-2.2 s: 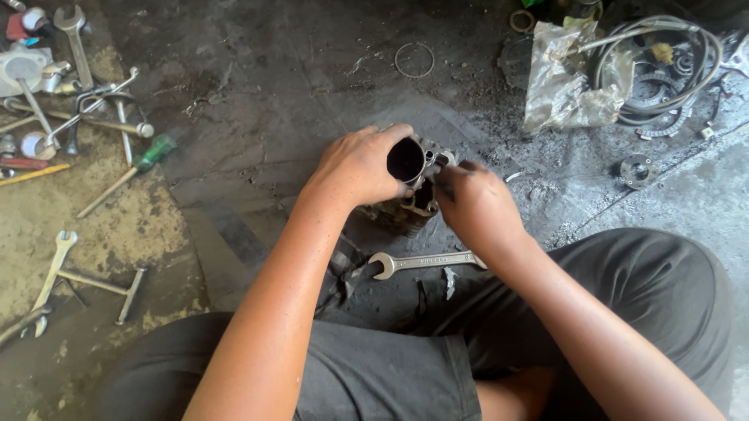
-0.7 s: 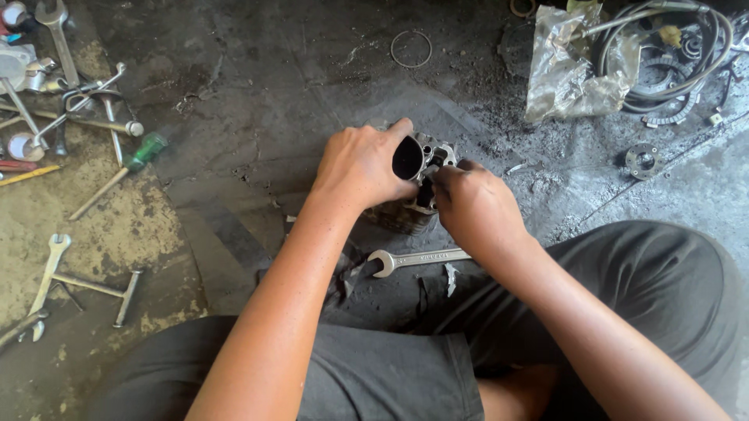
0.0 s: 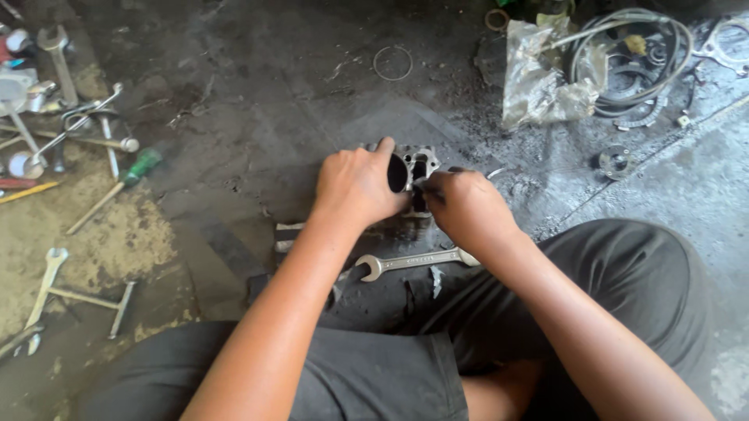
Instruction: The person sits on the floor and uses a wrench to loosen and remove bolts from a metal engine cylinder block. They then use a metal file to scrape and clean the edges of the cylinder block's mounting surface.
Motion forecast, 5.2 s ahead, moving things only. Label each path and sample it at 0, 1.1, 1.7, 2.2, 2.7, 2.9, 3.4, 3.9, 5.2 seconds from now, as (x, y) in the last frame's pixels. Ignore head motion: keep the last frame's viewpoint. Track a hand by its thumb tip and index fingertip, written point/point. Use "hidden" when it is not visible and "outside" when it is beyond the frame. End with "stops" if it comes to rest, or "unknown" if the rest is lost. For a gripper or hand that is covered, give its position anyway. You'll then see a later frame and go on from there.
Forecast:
metal engine cylinder block: (403, 191) (402, 187) (406, 194) (403, 194) (400, 196) (400, 197) (398, 196) (388, 194) (357, 180)
flat metal file blade: (421, 186) (419, 188) (427, 184) (440, 160) (409, 170) (408, 169) (464, 119) (505, 123) (412, 199)
left hand: (402, 196)/(384, 146) (413, 205)/(387, 159) (408, 208)/(392, 166) (405, 207)/(390, 157) (403, 208)/(391, 158) (404, 209)/(390, 159) (403, 212)/(377, 157) (387, 213)/(396, 154) (356, 204)/(360, 132)
right hand: (428, 197)/(431, 189) (427, 197)/(428, 189) (426, 186)/(425, 179) (433, 178)/(447, 152) (419, 182)/(415, 161) (419, 178)/(414, 159) (454, 134)/(455, 131) (485, 124)/(498, 108) (414, 206)/(416, 198)

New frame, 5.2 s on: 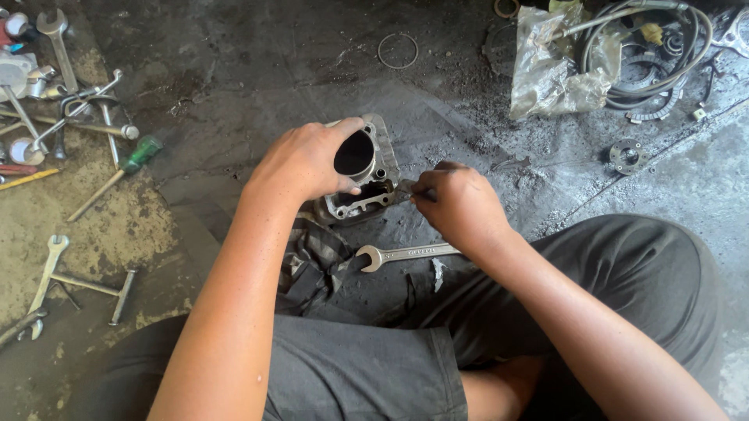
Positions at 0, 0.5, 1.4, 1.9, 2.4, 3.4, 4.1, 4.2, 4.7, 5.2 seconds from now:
flat metal file blade: (414, 191) (412, 190) (409, 178) (414, 179) (398, 198) (402, 197) (447, 142) (467, 150) (491, 186) (491, 186)
right hand: (416, 198)/(418, 189) (404, 193)/(404, 185) (410, 186)/(416, 180) (410, 184)/(412, 179) (391, 208)/(394, 196) (402, 205)/(407, 196) (433, 147)/(434, 142) (456, 155)/(462, 150) (415, 211)/(422, 200) (397, 185)/(400, 178)

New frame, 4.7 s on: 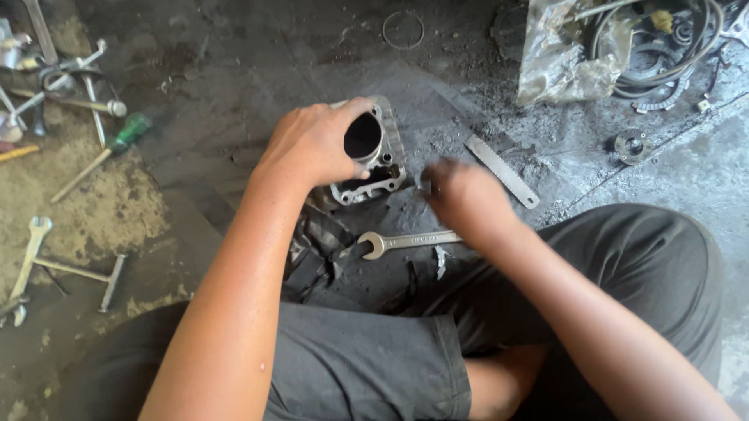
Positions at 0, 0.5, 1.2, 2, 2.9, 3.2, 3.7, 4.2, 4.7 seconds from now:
torn gasket piece: hidden (395, 174) (392, 174) (395, 172) (394, 172) (395, 171) (415, 111) (434, 83) hidden
right hand: (420, 198)/(427, 187) (403, 171)/(406, 163) (399, 168)/(408, 161) (396, 157)/(399, 162) (395, 156)/(397, 160) (396, 157)/(398, 159) (429, 118)/(431, 126) (464, 97)/(459, 94) (488, 181)/(507, 163)

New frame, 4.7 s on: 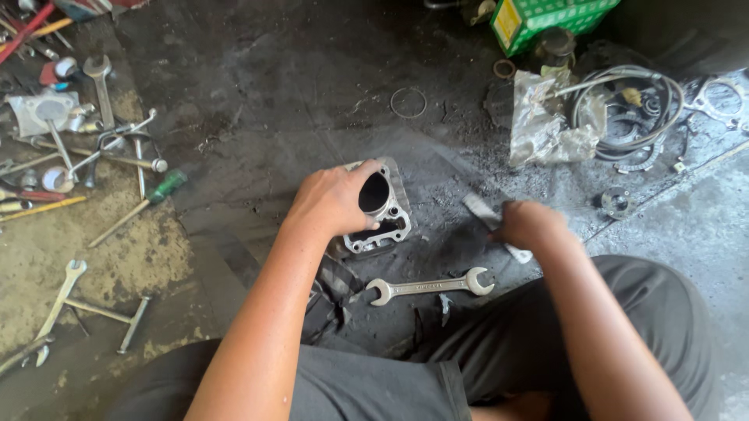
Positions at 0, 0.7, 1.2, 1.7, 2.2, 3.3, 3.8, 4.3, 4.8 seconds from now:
metal engine cylinder block: (373, 207) (372, 203) (368, 208) (371, 211) (387, 218) (388, 227) (399, 252) stops
flat metal file blade: (496, 226) (471, 202) (441, 178) (429, 202) (427, 226) (502, 214) outside stops
left hand: (374, 228)/(377, 160) (377, 221)/(372, 151) (377, 232)/(378, 160) (372, 232)/(383, 166) (370, 230)/(410, 185) (370, 231)/(410, 183) (352, 213)/(340, 163) (363, 240)/(350, 202) (339, 303)/(310, 273)
right hand: (489, 236)/(506, 220) (470, 211)/(481, 205) (448, 186)/(447, 178) (436, 216)/(425, 191) (442, 239)/(427, 227) (479, 174)/(477, 163) (437, 322)/(443, 301) (456, 320)/(454, 307) (458, 284)/(458, 265)

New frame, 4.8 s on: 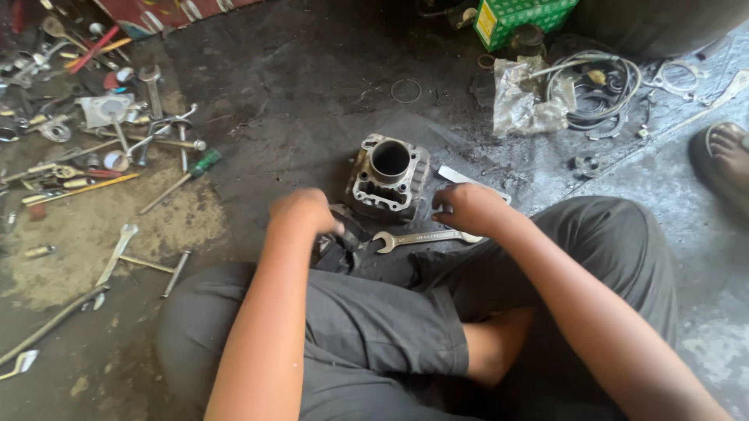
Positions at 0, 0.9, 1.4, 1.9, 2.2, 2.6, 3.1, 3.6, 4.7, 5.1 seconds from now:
metal engine cylinder block: (389, 177) (389, 177) (389, 177) (389, 177) (389, 177) (389, 177) (389, 177) (384, 166) stops
dark striped rag: (339, 237) (412, 208) (410, 170) (412, 168) (406, 156) (414, 171) (498, 150) (424, 162) (413, 169) (469, 200)
left hand: (340, 230)/(317, 213) (406, 166)/(391, 175) (420, 141)/(421, 133) (402, 128)/(398, 138) (397, 117)/(378, 135) (398, 105)/(374, 122) (480, 204)/(482, 179) (375, 148)/(362, 133) (361, 154)/(360, 133) (367, 157)/(367, 138)
right hand: (437, 220)/(437, 208) (408, 174)/(406, 149) (427, 166)/(423, 146) (446, 145)/(447, 146) (463, 132)/(454, 141) (431, 171)/(426, 179) (500, 106)/(496, 96) (423, 173)/(413, 161) (420, 186)/(401, 166) (419, 184)/(411, 171)

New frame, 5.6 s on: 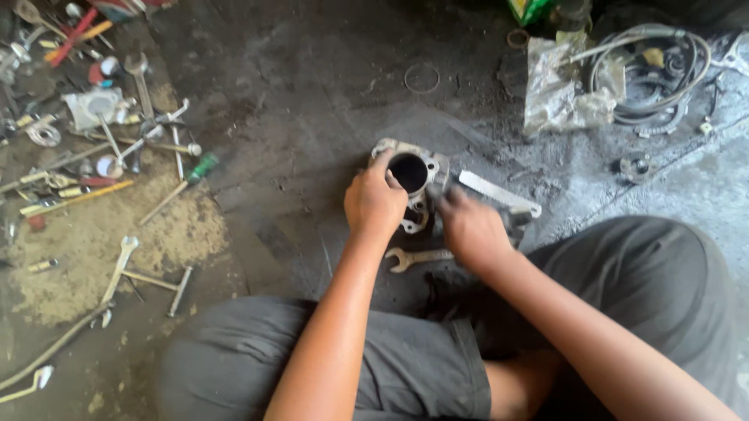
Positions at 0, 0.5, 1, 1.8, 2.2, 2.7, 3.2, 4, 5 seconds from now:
metal engine cylinder block: (406, 185) (404, 183) (401, 188) (406, 201) (404, 197) (399, 197) (404, 196) (405, 188) (410, 191)
dark striped rag: (506, 225) (458, 205) (466, 229) (475, 238) (459, 241) (443, 226) (466, 252) (450, 270) (437, 286)
left hand: (390, 175)/(389, 148) (388, 173)/(390, 147) (387, 171)/(389, 146) (392, 165)/(397, 150) (390, 164)/(396, 148) (387, 166)/(390, 145) (384, 155)/(390, 141) (374, 145)/(382, 141) (382, 147)/(388, 144)
right hand: (452, 217)/(439, 198) (456, 219)/(443, 203) (451, 211)/(445, 205) (424, 272)/(411, 251) (421, 265)/(419, 254) (437, 257)/(438, 236) (436, 296)/(442, 289) (397, 312)/(384, 296) (505, 204)/(510, 187)

